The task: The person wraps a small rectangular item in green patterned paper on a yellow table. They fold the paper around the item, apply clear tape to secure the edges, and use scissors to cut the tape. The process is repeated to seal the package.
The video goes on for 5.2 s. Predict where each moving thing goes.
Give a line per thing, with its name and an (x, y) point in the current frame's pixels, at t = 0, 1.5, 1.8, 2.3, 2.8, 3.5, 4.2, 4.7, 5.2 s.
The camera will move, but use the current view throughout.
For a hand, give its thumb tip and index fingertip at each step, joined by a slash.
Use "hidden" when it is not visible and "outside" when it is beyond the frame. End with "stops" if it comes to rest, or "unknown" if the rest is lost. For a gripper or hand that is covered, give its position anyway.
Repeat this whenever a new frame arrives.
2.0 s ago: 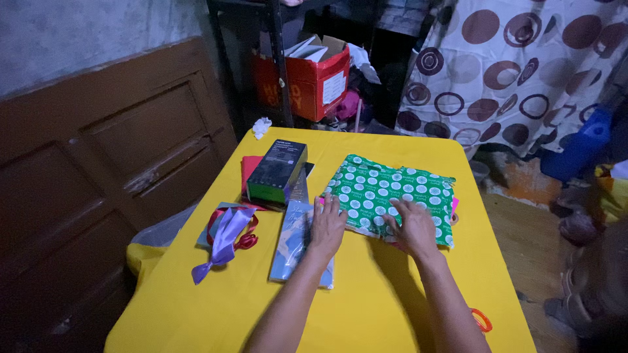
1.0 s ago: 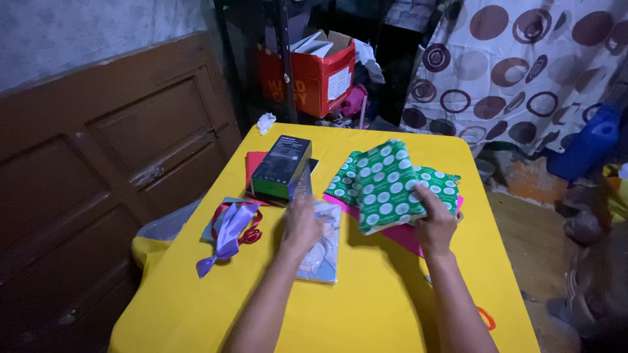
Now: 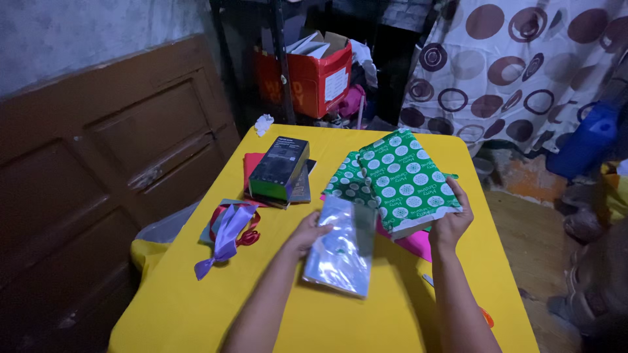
folded green patterned wrapping paper with white inside: (408, 182) (322, 217) (305, 182) (304, 180) (301, 179) (303, 173) (336, 181) stops
blue illustrated booklet in plastic sleeve: (341, 246) (360, 266) (361, 257) (360, 257) (362, 260) (349, 264) (368, 220) (380, 209) (372, 216)
left hand: (331, 228)/(329, 218) (282, 185)/(279, 192) (276, 184)/(275, 190) (276, 189)/(274, 187) (272, 191)/(269, 189) (273, 190)/(272, 188) (307, 202)/(318, 214) (305, 204)/(316, 197) (314, 210)/(320, 198)
right hand: (437, 193)/(447, 180) (398, 212)/(398, 205) (376, 235)/(388, 212) (379, 239)/(390, 226) (391, 236)/(395, 225) (385, 243)/(387, 228) (402, 203)/(401, 194) (417, 202)/(420, 194) (408, 204)/(412, 195)

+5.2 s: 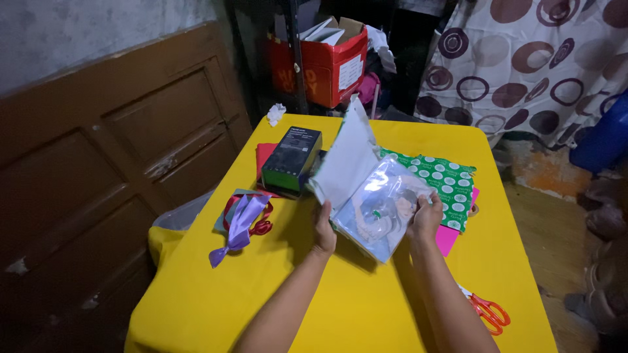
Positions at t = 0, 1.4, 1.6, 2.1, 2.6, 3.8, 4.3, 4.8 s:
folded green patterned wrapping paper with white inside: (351, 172) (315, 209) (326, 214) (355, 225) (360, 225) (361, 201) (349, 228) (351, 228)
blue illustrated booklet in plastic sleeve: (384, 208) (336, 217) (334, 218) hidden hidden hidden hidden hidden
left hand: (325, 202)/(331, 189) (300, 194)/(313, 190) (318, 198)/(330, 195) (336, 207)/(341, 203) (337, 208)/(337, 204) (326, 201)/(337, 195) (316, 233)/(305, 212) (341, 257)/(344, 234)
right hand: (421, 195)/(426, 187) (425, 179)/(423, 172) (465, 209)/(467, 203) (467, 219)/(476, 213) (478, 213)/(493, 212) (406, 222)/(405, 206) (390, 240)/(384, 233) (409, 242)/(406, 233)

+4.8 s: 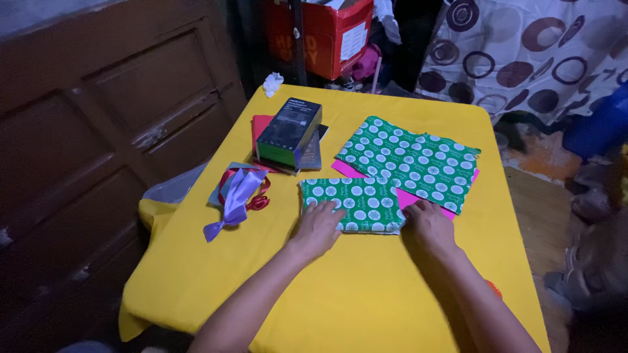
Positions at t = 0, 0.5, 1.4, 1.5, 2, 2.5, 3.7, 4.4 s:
flat green patterned wrapping paper sheet: (410, 162) (410, 162) (408, 159) (406, 158) (427, 151) (451, 153) (453, 160) (453, 160)
pink paper sheet: (406, 199) (406, 199) (419, 207) (419, 205) (424, 198) (427, 185) (422, 183) (422, 183)
left hand: (340, 234)/(344, 212) (332, 229)/(335, 229) (333, 228)/(334, 228) (333, 228)/(334, 228) (332, 227)/(333, 227) (333, 226)/(334, 227) (311, 198)/(296, 173) (308, 190)/(295, 167)
right hand: (409, 222)/(406, 213) (445, 211)/(450, 213) (453, 190)/(464, 200) (454, 185)/(462, 197) (474, 181)/(479, 184) (481, 193)/(503, 195) (408, 194)/(402, 185) (394, 216)/(399, 188)

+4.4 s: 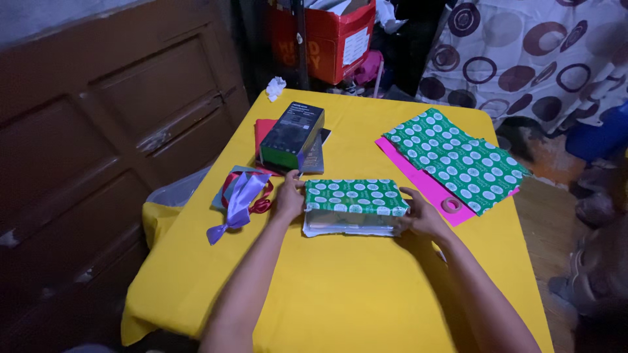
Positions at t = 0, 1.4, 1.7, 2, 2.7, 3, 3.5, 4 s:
left hand: (310, 191)/(297, 168) (336, 229)/(337, 228) (337, 233)/(337, 234) (344, 238)/(339, 236) (349, 236)/(347, 236) (347, 236)/(345, 237) (348, 230)/(350, 227) (340, 226)/(345, 221)
right hand: (396, 217)/(401, 189) (385, 235)/(383, 224) (381, 236)/(376, 226) (383, 238)/(379, 229) (389, 241)/(379, 233) (386, 241)/(379, 232) (386, 231)/(378, 222) (446, 203)/(450, 194)

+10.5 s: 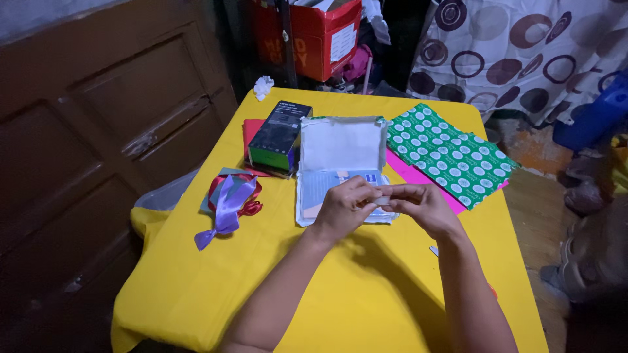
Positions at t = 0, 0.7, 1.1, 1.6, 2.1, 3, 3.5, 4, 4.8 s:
small roll of clear tape: (381, 199) (377, 195) (380, 181) (377, 180) (376, 181) (373, 187) (368, 186) (367, 175) (361, 170)
left hand: (379, 203)/(379, 198) (372, 194)/(379, 177) (384, 196)/(378, 178) (377, 196)/(376, 185) (377, 197)/(376, 185) (379, 195)/(372, 190) (375, 191)/(369, 190) (370, 186)/(373, 177) (363, 191)/(367, 175)
right hand: (392, 206)/(383, 195) (387, 204)/(382, 195) (388, 190)/(387, 190) (386, 191)/(390, 176) (391, 186)/(391, 178) (388, 190)/(394, 185) (390, 190)/(393, 188) (377, 200)/(380, 197) (377, 203)/(382, 200)

